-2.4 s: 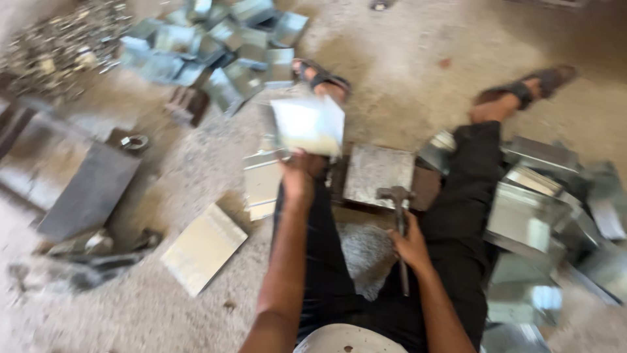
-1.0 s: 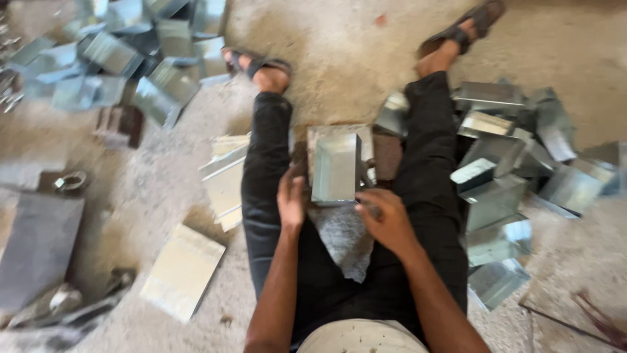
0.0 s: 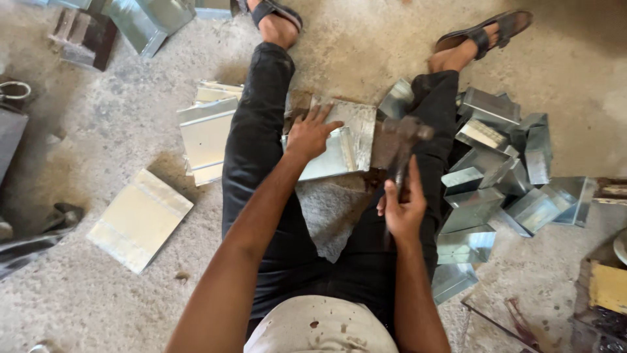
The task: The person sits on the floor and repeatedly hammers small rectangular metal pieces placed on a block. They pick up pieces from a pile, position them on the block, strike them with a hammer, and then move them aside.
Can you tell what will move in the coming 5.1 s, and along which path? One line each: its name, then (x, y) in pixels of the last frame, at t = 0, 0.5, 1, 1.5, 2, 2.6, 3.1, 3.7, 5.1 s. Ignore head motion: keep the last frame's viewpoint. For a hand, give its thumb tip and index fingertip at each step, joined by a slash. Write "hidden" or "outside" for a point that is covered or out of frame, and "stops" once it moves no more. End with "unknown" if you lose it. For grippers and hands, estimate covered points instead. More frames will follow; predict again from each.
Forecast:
ball-peen hammer: (399, 167) (390, 158) (453, 154) (405, 150) (417, 172) (347, 156) (352, 151) (398, 137) (422, 172)
folded sheet-metal piece: (323, 154) (338, 146) (334, 144) (331, 144) (356, 133) (359, 131) (359, 129) (365, 127) (339, 142)
left hand: (329, 136)/(345, 122) (337, 129)/(355, 118) (349, 134)/(349, 132) (349, 131)/(348, 131) (333, 143)/(331, 123) (335, 144)/(329, 124) (337, 146)/(332, 129) (341, 144)/(337, 128) (346, 131)/(350, 124)
right hand: (389, 182)/(412, 157) (381, 172)/(397, 153) (433, 188)/(458, 160) (398, 170)/(411, 144) (406, 206)/(429, 172) (352, 190)/(358, 154) (359, 196)/(368, 156) (379, 182)/(397, 147) (408, 184)/(431, 163)

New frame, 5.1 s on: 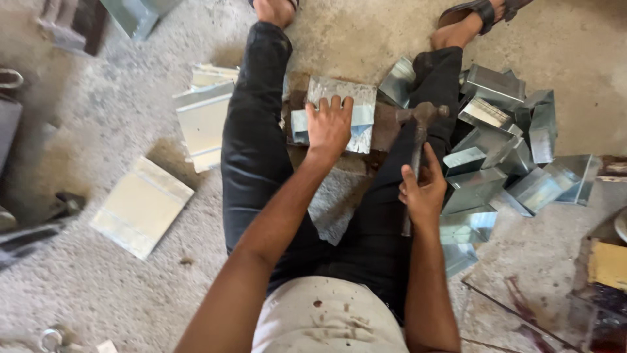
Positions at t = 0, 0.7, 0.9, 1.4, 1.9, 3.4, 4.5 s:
ball-peen hammer: (416, 152) (386, 166) (393, 174) (451, 178) (391, 191) (373, 158) (381, 185)
folded sheet-metal piece: (331, 124) (318, 113) (319, 120) (330, 132) (347, 119) (367, 109) (316, 140)
left hand: (338, 112)/(342, 104) (348, 141)/(336, 133) (358, 129)/(336, 132) (365, 116)/(343, 126) (351, 101)/(345, 112) (336, 106)/(340, 120) (333, 126)/(331, 113)
right hand: (402, 165)/(425, 143) (375, 181)/(394, 159) (382, 186)/(405, 163) (431, 185)/(470, 156) (384, 186)/(400, 161) (368, 165)/(378, 137) (375, 176)/(390, 158)

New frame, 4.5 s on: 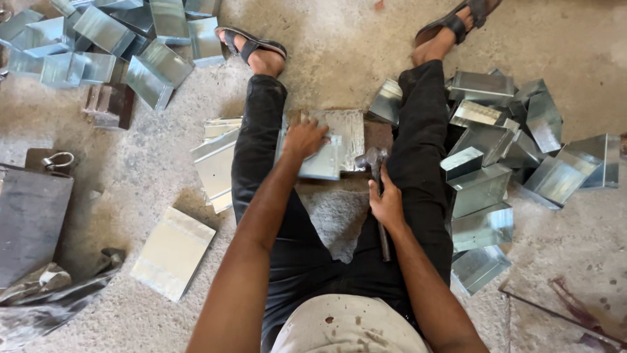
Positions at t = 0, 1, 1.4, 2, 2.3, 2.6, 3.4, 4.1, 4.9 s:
ball-peen hammer: (378, 188) (372, 168) (398, 127) (372, 136) (366, 137) (381, 166) (322, 150) (404, 148) (383, 138)
folded sheet-metal piece: (315, 157) (316, 133) (313, 142) (312, 142) (312, 140) (322, 143) (348, 131) (331, 148) (319, 139)
left hand: (329, 142)/(326, 131) (329, 127)/(330, 121) (330, 128)/(329, 128) (329, 129)/(328, 129) (331, 126)/(330, 125) (327, 138)/(327, 123) (329, 143)/(323, 131) (317, 135)/(310, 115) (301, 132)/(300, 109)
right hand: (371, 180)/(383, 162) (367, 168)/(379, 147) (392, 135)/(410, 109) (369, 134)/(375, 110) (366, 139)/(374, 114) (372, 164)/(387, 134) (318, 150)/(322, 126) (395, 154)/(407, 135) (376, 145)/(387, 133)

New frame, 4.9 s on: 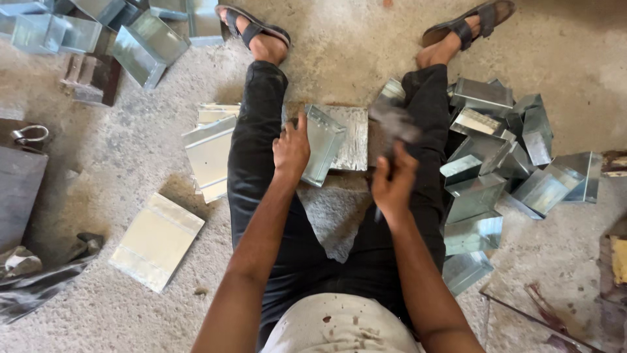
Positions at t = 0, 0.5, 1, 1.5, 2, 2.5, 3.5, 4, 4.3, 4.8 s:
ball-peen hammer: (388, 152) (366, 174) (361, 171) (337, 167) (292, 171) (346, 175) (365, 183) (371, 171) (364, 166) (373, 150)
folded sheet-metal piece: (317, 145) (321, 140) (326, 107) (341, 125) (327, 127) (336, 125) (312, 152) (315, 144) (312, 138) (312, 123)
left hand: (300, 136)/(300, 113) (324, 132)/(320, 116) (316, 122)/(318, 122) (303, 125)/(316, 125) (294, 128)/(310, 132) (303, 128)/(310, 123) (263, 145)/(257, 137) (283, 145)/(278, 140) (282, 144)/(269, 132) (288, 131)/(272, 114)
right hand: (381, 159)/(393, 147) (366, 167)/(379, 156) (359, 168)/(371, 155) (352, 176)/(385, 158) (325, 179)/(332, 154) (350, 178)/(364, 155) (356, 184)/(375, 168) (355, 168)/(375, 152) (347, 161)/(377, 141) (362, 142)/(378, 123)

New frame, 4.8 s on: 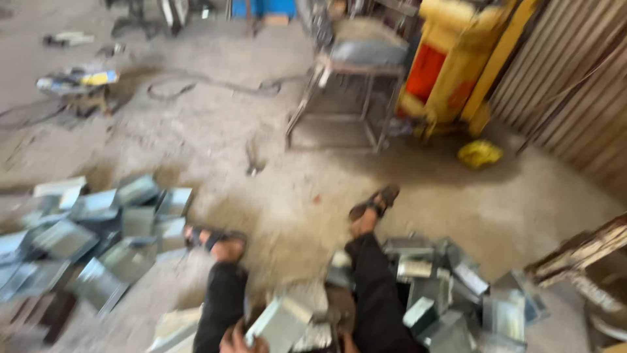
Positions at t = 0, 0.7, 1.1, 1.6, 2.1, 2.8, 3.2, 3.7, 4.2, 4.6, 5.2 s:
ball-peen hammer: (335, 333) outside outside outside outside outside outside (347, 352) (341, 338) (342, 344) outside
folded sheet-metal piece: (278, 324) (252, 345) (143, 249) stops
folded sheet-metal piece: (449, 333) (449, 333) (449, 333) (449, 333) (419, 335) outside outside outside outside outside outside
left hand: (256, 336)/(241, 321) outside (186, 323)/(180, 308) outside outside outside outside/(292, 336) outside/(307, 325) (302, 345)/(310, 325) (303, 348)/(310, 329) (308, 340)/(318, 319)
right hand: (326, 330)/(337, 309) outside outside outside outside outside outside outside/(349, 347) outside/(345, 336) outside/(347, 343) outside

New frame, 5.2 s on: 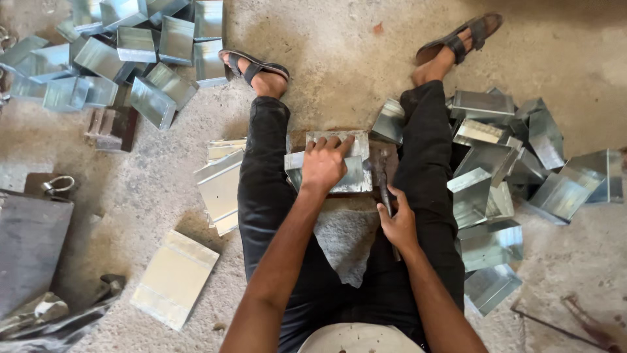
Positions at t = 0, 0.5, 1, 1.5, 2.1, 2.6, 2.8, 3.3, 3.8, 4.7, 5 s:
ball-peen hammer: (385, 191) (445, 164) (416, 155) (393, 162) (363, 185) (313, 157) (309, 160) (364, 141) (378, 170) (395, 204) (386, 195)
folded sheet-metal piece: (323, 169) (323, 170) (322, 173) (323, 169) (348, 141) (347, 147) (344, 147) (320, 166) (319, 171) (314, 181) (321, 177)
left hand: (336, 159)/(349, 140) (337, 159)/(336, 157) (336, 156)/(335, 155) (338, 156)/(338, 154) (329, 163)/(315, 144) (329, 165)/(321, 150) (327, 166)/(317, 151) (325, 154)/(325, 148) (319, 150)/(320, 140) (348, 153)/(332, 167) (354, 147)/(339, 162)
right hand: (379, 205)/(387, 187) (427, 203)/(453, 180) (414, 186)/(424, 161) (391, 187)/(400, 166) (368, 194)/(390, 177) (332, 171)/(336, 142) (323, 167)/(322, 142) (376, 157)/(384, 133) (379, 169)/(384, 155) (385, 205)/(393, 191) (378, 197)/(387, 183)

